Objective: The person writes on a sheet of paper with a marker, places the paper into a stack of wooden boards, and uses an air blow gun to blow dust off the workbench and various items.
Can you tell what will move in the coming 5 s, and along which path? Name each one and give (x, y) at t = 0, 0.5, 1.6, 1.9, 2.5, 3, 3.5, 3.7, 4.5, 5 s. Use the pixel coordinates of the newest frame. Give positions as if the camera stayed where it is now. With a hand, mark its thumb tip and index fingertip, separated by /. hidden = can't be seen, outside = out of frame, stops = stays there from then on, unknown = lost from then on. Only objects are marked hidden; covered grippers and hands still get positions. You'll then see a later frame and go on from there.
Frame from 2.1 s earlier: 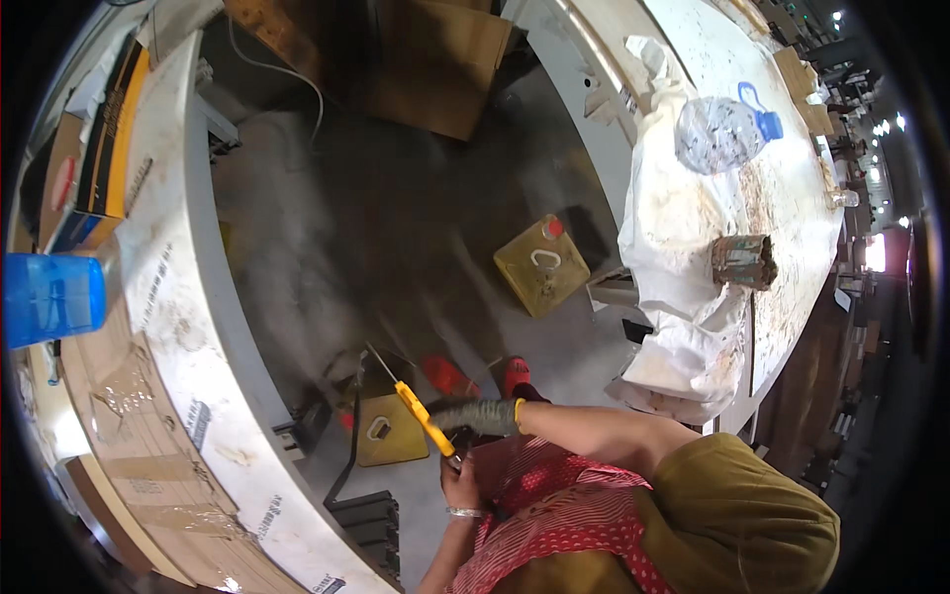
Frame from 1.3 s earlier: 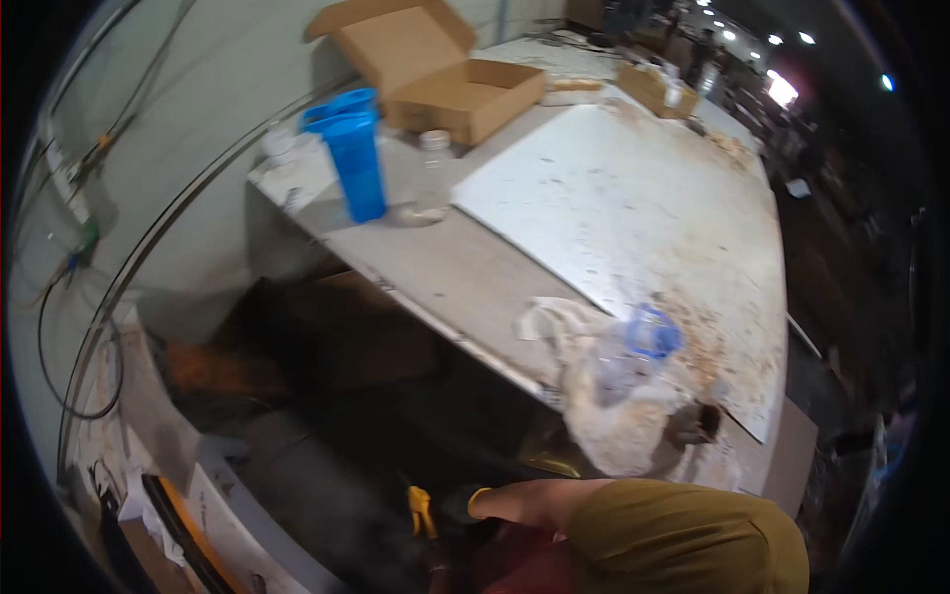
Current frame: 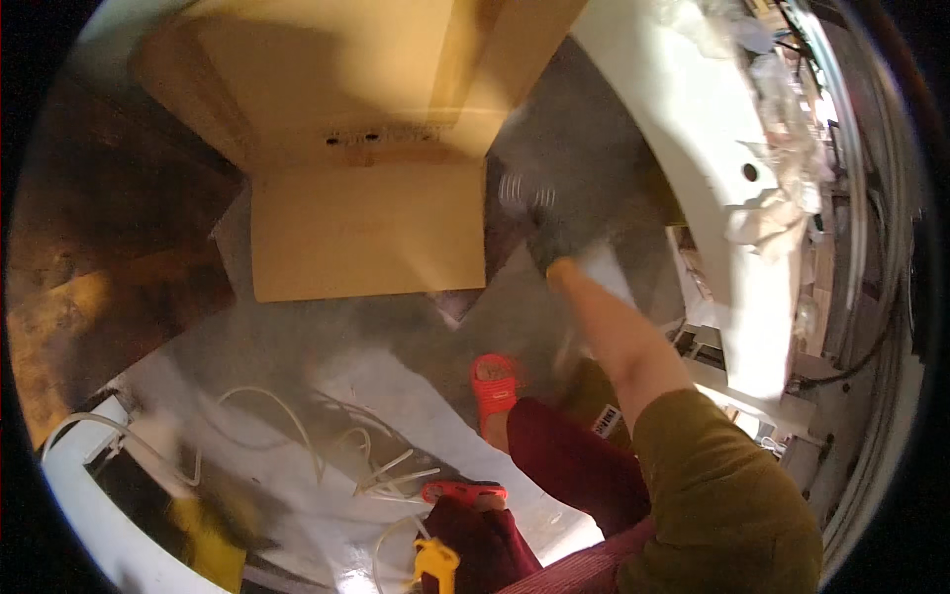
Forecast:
yellow air blow gun: (435, 563) (476, 554) hidden hidden hidden hidden hidden outside hidden hidden
clear ribbed plastic bottle: (525, 193) (457, 571) hidden hidden hidden hidden hidden hidden hidden hidden
left hand: outside (479, 573)/(460, 570) unknown
right hand: (537, 216)/(542, 210) outside/(465, 567) unknown

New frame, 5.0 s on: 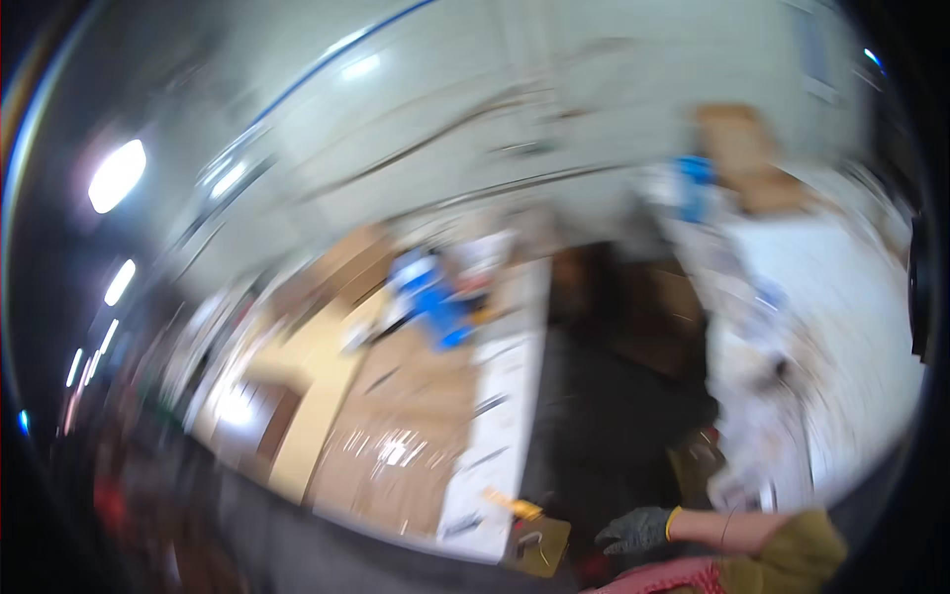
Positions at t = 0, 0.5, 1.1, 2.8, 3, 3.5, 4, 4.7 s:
left hand: (542, 591)/(538, 585) (777, 484)/(783, 478) (802, 518)/(803, 517) unknown
right hand: (605, 545)/(597, 532) (789, 499)/(787, 490) (798, 564)/(805, 536) unknown

